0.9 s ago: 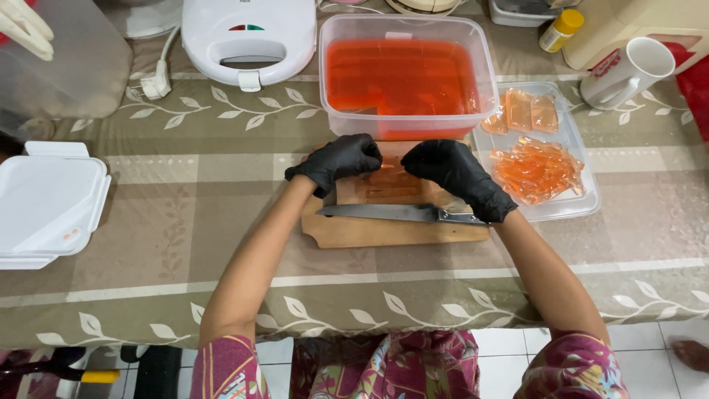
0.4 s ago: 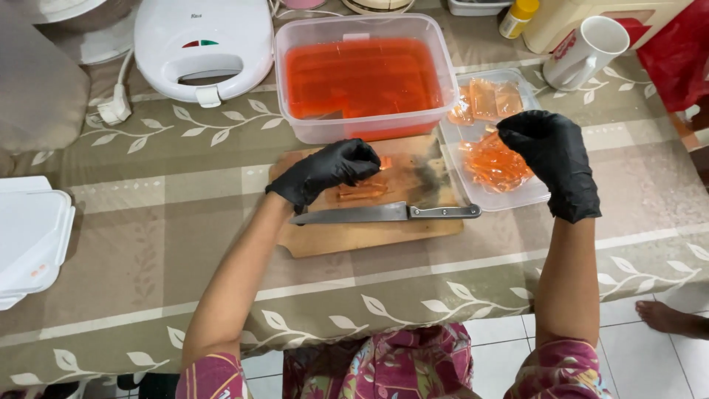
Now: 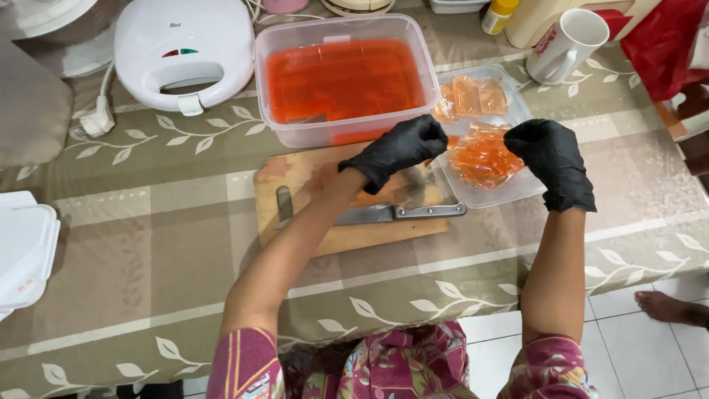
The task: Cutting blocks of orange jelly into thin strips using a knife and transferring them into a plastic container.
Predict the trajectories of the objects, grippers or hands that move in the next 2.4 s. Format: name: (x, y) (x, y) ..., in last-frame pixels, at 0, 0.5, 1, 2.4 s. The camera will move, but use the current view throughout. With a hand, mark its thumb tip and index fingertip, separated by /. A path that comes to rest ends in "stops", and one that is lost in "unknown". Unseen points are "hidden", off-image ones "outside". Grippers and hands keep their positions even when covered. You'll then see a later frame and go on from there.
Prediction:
small dark orange jelly strip: (452, 142) (471, 137) (451, 145) (451, 145)
left hand: (444, 145)/(435, 151) (467, 138)/(470, 132) (440, 141)/(441, 125) (351, 199)/(344, 163)
right hand: (509, 141)/(509, 136) (514, 147)/(513, 142) (510, 133)/(515, 122) (367, 187)/(366, 173)

